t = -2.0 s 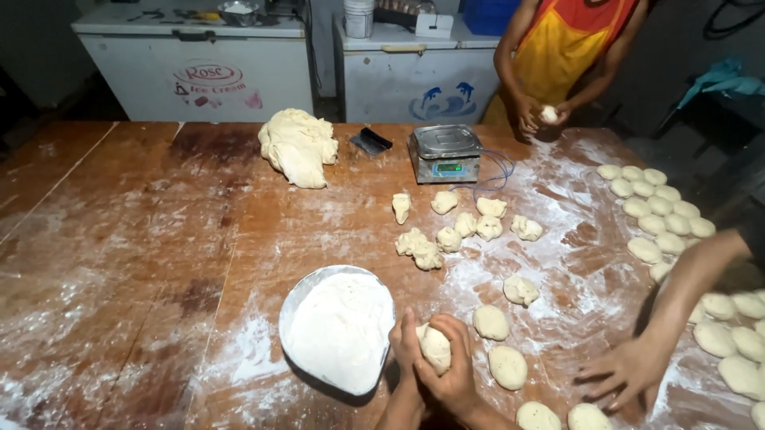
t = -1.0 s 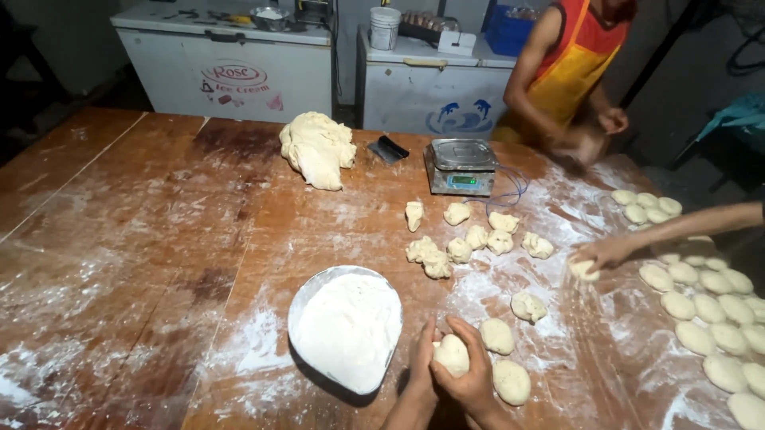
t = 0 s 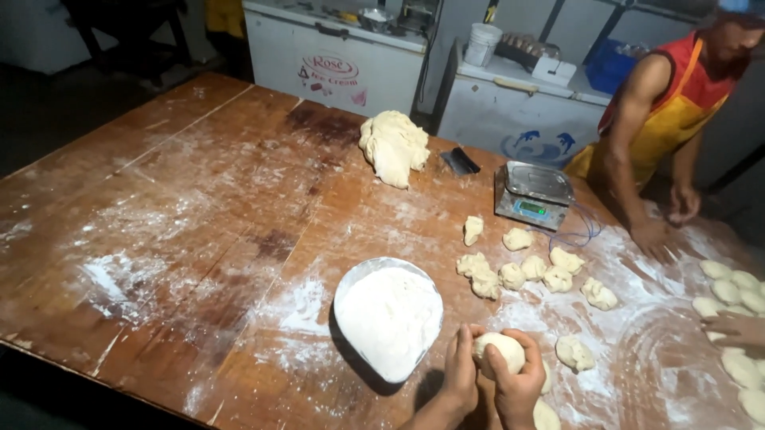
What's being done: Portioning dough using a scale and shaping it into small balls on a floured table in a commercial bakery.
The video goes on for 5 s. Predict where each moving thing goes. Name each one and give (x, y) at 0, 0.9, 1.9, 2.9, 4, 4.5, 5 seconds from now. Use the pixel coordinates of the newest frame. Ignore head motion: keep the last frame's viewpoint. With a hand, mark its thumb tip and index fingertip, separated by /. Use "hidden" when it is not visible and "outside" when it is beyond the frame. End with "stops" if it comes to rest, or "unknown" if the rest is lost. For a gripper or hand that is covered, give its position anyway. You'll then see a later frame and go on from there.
pale dough ball: (500, 352) (485, 358) (487, 354) (485, 359) hidden hidden hidden
left hand: (463, 326)/(482, 336) (460, 327)/(477, 334) (471, 327)/(504, 323) (463, 323)/(495, 309) (451, 378)/(452, 363) (427, 402)/(430, 390) (422, 429)/(423, 407)
right hand: (488, 348)/(505, 333) (470, 363)/(474, 345) (470, 362)/(479, 336) (472, 359)/(488, 331) (479, 396)/(485, 386) (463, 372)/(474, 355) (455, 357)/(473, 330)

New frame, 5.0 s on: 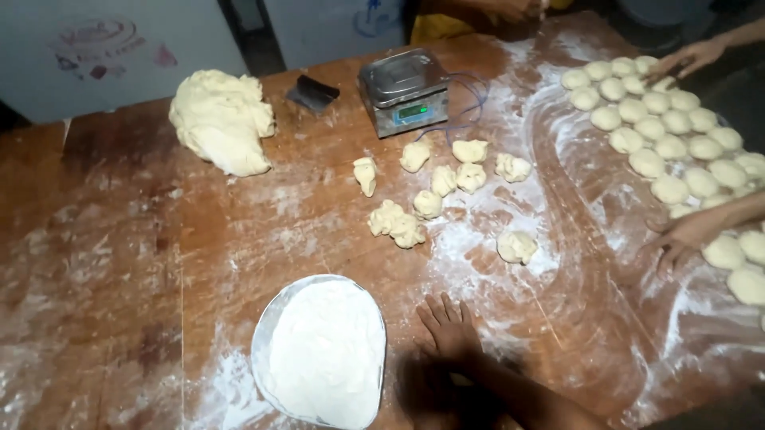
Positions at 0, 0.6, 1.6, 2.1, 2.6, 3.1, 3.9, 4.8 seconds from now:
pale dough ball: hidden (486, 354) (536, 332) (633, 308) stops
pale dough ball: (516, 247) (516, 247) (516, 247) (516, 247) (507, 243) (434, 333) (438, 362) (459, 372)
left hand: (429, 426)/(419, 405) (465, 382)/(448, 357) (437, 359)/(440, 356) (448, 365)/(446, 360) (446, 372)/(442, 364) (429, 347)/(423, 330) (411, 366)/(438, 348) (448, 375)/(442, 338)
right hand: (419, 347)/(421, 307) (501, 326)/(481, 336) (562, 316)/(543, 315) (551, 292)/(551, 294) (504, 243)/(510, 232) (437, 348)/(449, 329) (460, 350)/(449, 335) (460, 356)/(461, 362)

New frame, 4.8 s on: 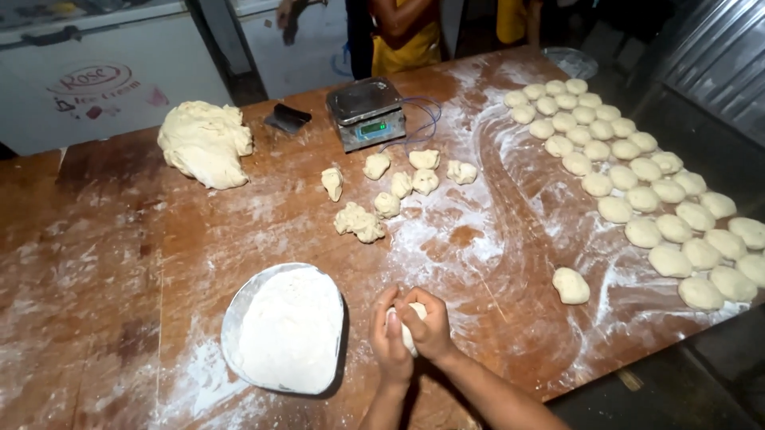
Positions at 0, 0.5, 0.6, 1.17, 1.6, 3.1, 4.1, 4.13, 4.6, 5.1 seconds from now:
pale dough ball: (406, 325) (403, 325) (404, 325) (385, 313) (378, 317) (389, 319) (402, 309) (400, 310) (401, 313) (399, 322)
left hand: (388, 315)/(387, 291) (396, 328)/(386, 304) (398, 331)/(389, 301) (367, 307)/(377, 300) (368, 307)/(379, 305) (370, 306)/(391, 302) (373, 291)/(396, 289) (371, 292)/(394, 290) (383, 322)/(372, 299) (393, 291)/(414, 275)
right hand: (402, 304)/(405, 312) (407, 293)/(408, 302) (408, 291)/(407, 299) (382, 320)/(388, 287) (378, 320)/(381, 293) (377, 326)/(378, 299) (394, 322)/(403, 288) (393, 325)/(401, 290) (389, 323)/(392, 299) (395, 332)/(391, 314)

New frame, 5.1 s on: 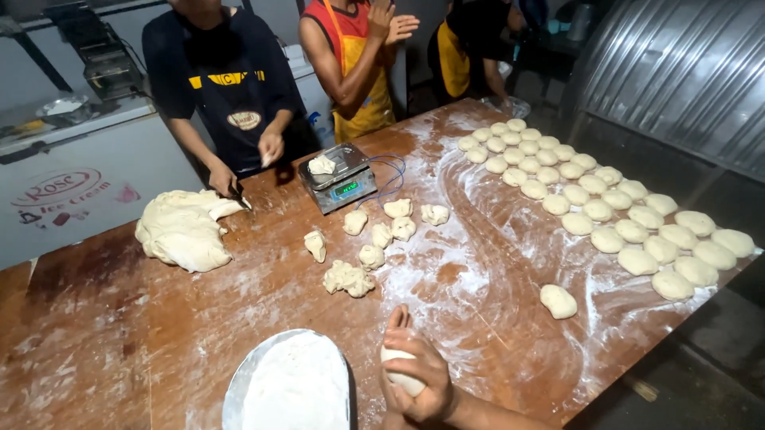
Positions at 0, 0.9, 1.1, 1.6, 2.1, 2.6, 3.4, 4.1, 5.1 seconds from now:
pale dough ball: (403, 369) (406, 353) (393, 358) (393, 347) (397, 368) (389, 368) (409, 388) (416, 382) (414, 361)
left hand: (392, 341)/(410, 321) (375, 358)/(387, 328) (362, 343)/(366, 312) (363, 348)/(385, 321) (377, 352)/(381, 322) (358, 345)/(364, 313) (385, 350)/(384, 316) (385, 348)/(397, 307) (382, 347)/(397, 314)
right hand: (400, 377)/(393, 358) (392, 360)/(392, 329) (388, 387)/(394, 341) (380, 355)/(381, 334) (386, 382)/(382, 342) (392, 404)/(390, 352) (397, 404)/(399, 369) (400, 403)/(400, 355) (401, 378)/(404, 337)

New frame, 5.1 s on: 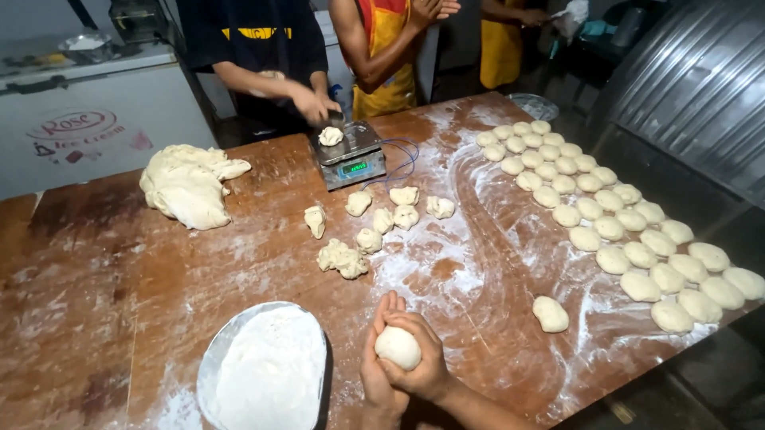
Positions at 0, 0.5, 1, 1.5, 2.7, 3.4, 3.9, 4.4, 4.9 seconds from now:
pale dough ball: (398, 346) (399, 350) (399, 351) (401, 351) (430, 370) (437, 379) (417, 355) (604, 306) (596, 292)
left hand: (367, 328)/(387, 297) (373, 330)/(393, 299) (371, 331)/(390, 300) (374, 331)/(393, 303) (371, 362)/(362, 342) (388, 356)/(376, 340) (392, 338)/(409, 347) (392, 364)/(391, 355) (394, 363)/(396, 355)
right hand: (382, 361)/(390, 321) (385, 361)/(394, 323) (383, 362)/(393, 324) (388, 362)/(394, 326) (412, 394)/(417, 368) (427, 316)/(424, 321) (422, 338)/(417, 341) (628, 303)/(612, 304) (585, 298)/(605, 290)

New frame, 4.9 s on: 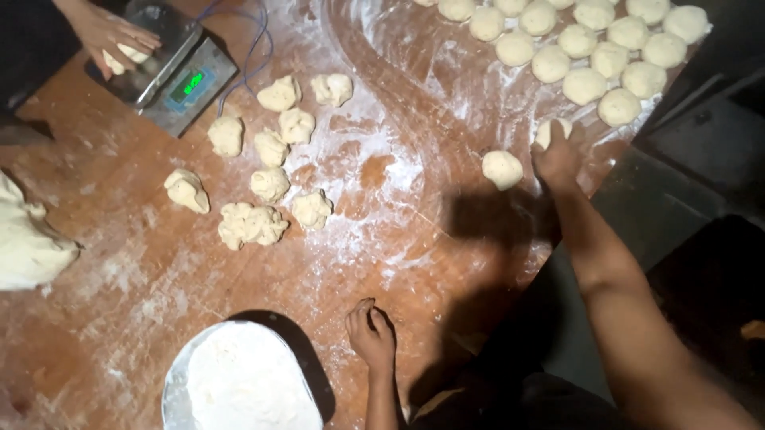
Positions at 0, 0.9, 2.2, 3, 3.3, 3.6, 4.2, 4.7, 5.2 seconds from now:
pale dough ball: (502, 168) (495, 164) (364, 318) (365, 336) (361, 320) (353, 342) (338, 347) (343, 330) (365, 341)
pale dough ball: (552, 133) (611, 150) stops
left hand: (373, 312)/(372, 302) (373, 314)/(373, 305) (320, 336)/(339, 312) (321, 313)/(338, 303) (337, 319)/(326, 294) (312, 334)/(325, 288) (303, 326)/(320, 287) (319, 322)/(316, 275) (322, 312)/(341, 278)
right hand: (541, 141)/(560, 123) (479, 163)/(495, 144) (349, 319)/(355, 301) (347, 346)/(337, 326) (346, 313)/(351, 304) (334, 348)/(337, 327) (326, 382)/(301, 330) (334, 375)/(316, 316) (361, 375)/(320, 347)

